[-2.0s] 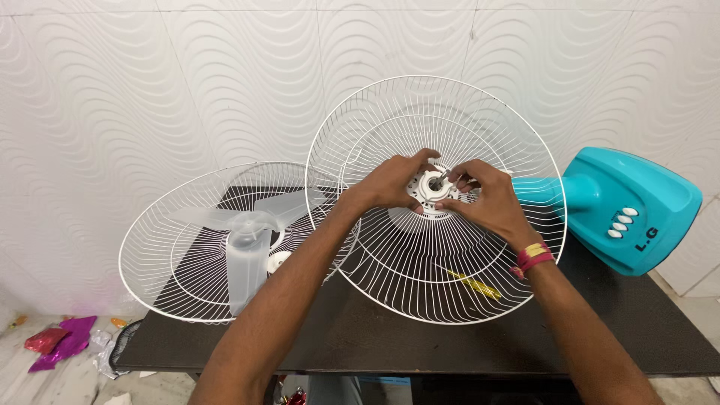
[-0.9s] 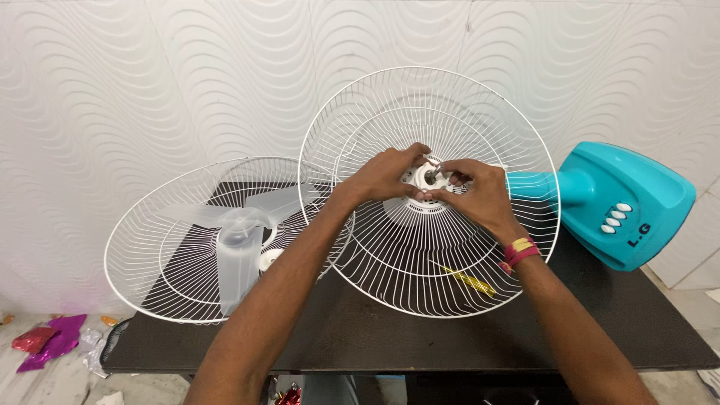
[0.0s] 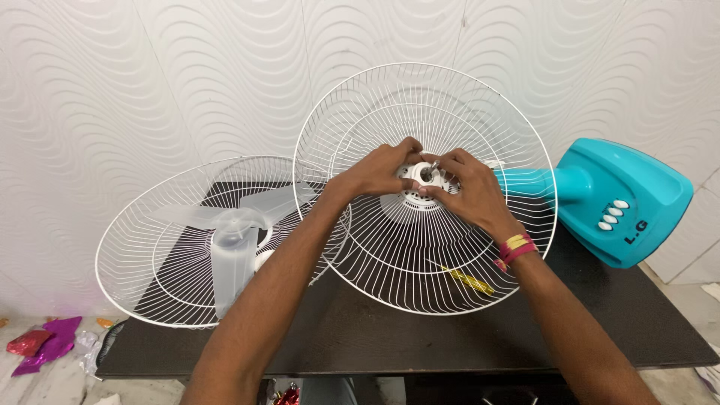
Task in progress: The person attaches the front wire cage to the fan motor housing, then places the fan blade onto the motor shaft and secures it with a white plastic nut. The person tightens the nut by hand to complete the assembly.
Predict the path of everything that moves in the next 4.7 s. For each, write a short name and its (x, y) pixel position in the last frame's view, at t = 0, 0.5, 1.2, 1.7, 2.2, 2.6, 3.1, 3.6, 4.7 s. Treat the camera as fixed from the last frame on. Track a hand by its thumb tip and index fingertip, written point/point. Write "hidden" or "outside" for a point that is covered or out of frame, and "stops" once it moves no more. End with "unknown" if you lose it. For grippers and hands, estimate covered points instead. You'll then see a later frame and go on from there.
left hand: (422, 196)/(416, 153) (406, 177)/(418, 153) (413, 203)/(417, 158) (417, 185)/(415, 157) (406, 202)/(416, 154) (413, 197)/(416, 152) (412, 203)/(414, 152) (410, 205)/(415, 150) (407, 204)/(423, 124)
right hand: (420, 193)/(432, 165) (425, 199)/(433, 164) (426, 198)/(444, 190) (421, 197)/(436, 163) (428, 197)/(433, 165) (432, 194)/(432, 149) (422, 196)/(424, 160) (420, 194)/(421, 164) (414, 182)/(438, 121)

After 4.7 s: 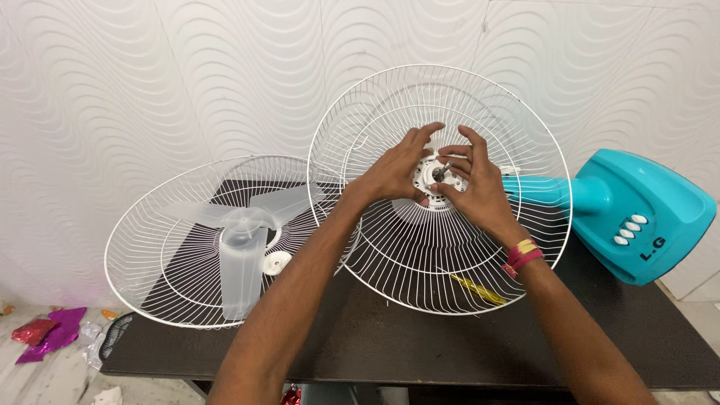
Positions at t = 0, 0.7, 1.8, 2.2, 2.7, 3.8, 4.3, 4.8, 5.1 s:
left hand: (422, 209)/(443, 130) (453, 166)/(429, 137) (451, 161)/(429, 154) (453, 162)/(428, 158) (452, 160)/(427, 164) (453, 161)/(423, 166) (453, 157)/(430, 156) (453, 163)/(425, 165) (453, 160)/(429, 150)
right hand: (432, 187)/(460, 127) (439, 189)/(457, 127) (435, 197)/(445, 136) (433, 196)/(453, 145) (429, 195)/(440, 165) (432, 193)/(458, 143) (438, 190)/(456, 141) (433, 187)/(451, 154) (436, 188)/(437, 162)

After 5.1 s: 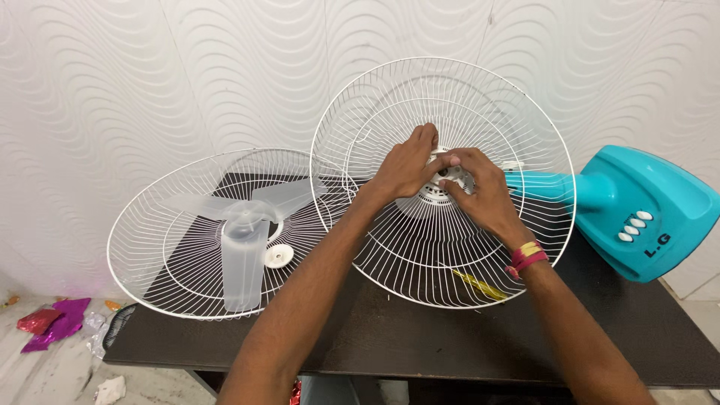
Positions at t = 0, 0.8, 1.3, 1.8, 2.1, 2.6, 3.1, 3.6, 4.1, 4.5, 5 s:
right hand: (439, 186)/(440, 159) (434, 184)/(448, 160) (437, 193)/(447, 161) (439, 190)/(444, 160) (435, 196)/(448, 163) (432, 195)/(458, 174) (434, 196)/(461, 178) (430, 197)/(444, 165) (434, 193)/(453, 171) (435, 194)/(458, 175) (446, 187)/(465, 183)

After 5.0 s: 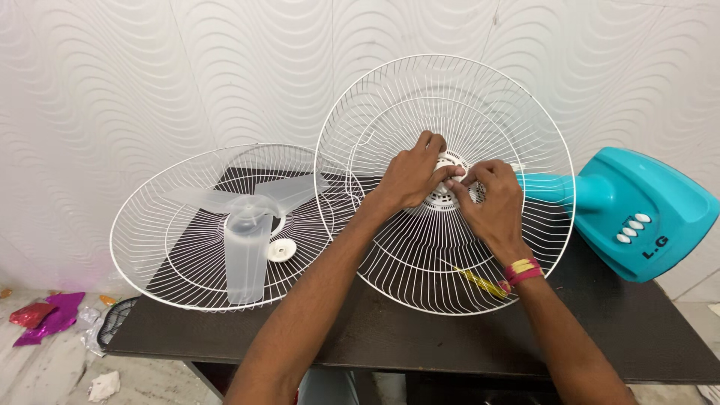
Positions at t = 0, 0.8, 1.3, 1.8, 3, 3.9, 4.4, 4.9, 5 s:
right hand: (449, 186)/(467, 183) (437, 200)/(457, 168) (444, 198)/(447, 164) (451, 195)/(454, 147) (438, 194)/(466, 141) (438, 198)/(447, 163) (442, 198)/(450, 161) (440, 203)/(450, 163) (436, 199)/(448, 163)

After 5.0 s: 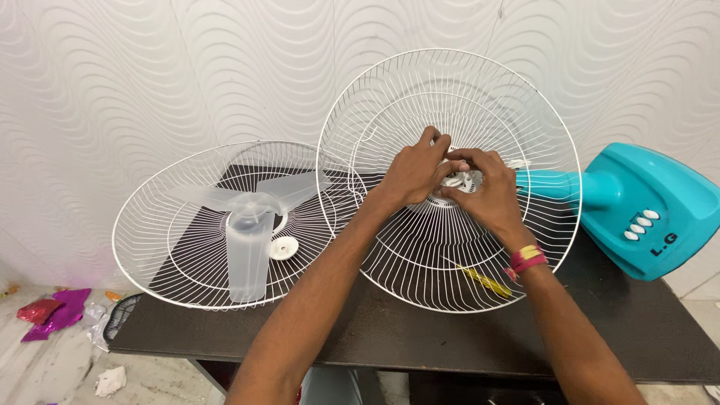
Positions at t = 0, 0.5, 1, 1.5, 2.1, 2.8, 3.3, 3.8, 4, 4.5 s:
right hand: (439, 195)/(451, 158) (436, 195)/(455, 156) (442, 189)/(457, 152) (455, 190)/(468, 136) (464, 172)/(468, 164) (451, 202)/(464, 158) (456, 191)/(457, 161) (461, 187)/(455, 161) (461, 183)/(462, 163) (452, 189)/(455, 166)

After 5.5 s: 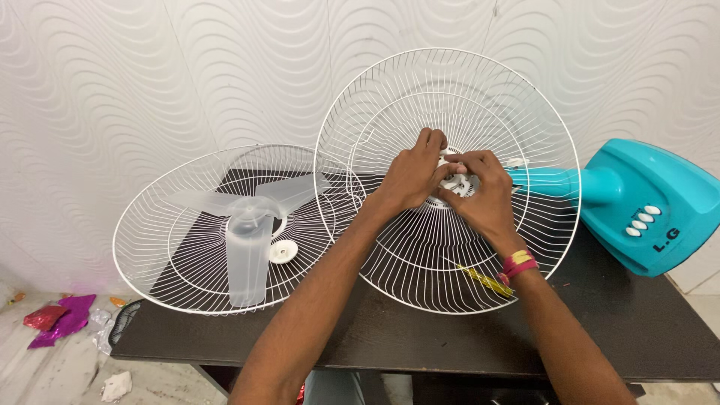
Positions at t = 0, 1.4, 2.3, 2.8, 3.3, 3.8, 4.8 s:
right hand: (435, 194)/(447, 161) (436, 194)/(448, 161) (434, 188)/(464, 173) (453, 175)/(474, 158) (462, 168)/(483, 151) (476, 170)/(488, 160) (456, 190)/(463, 167)

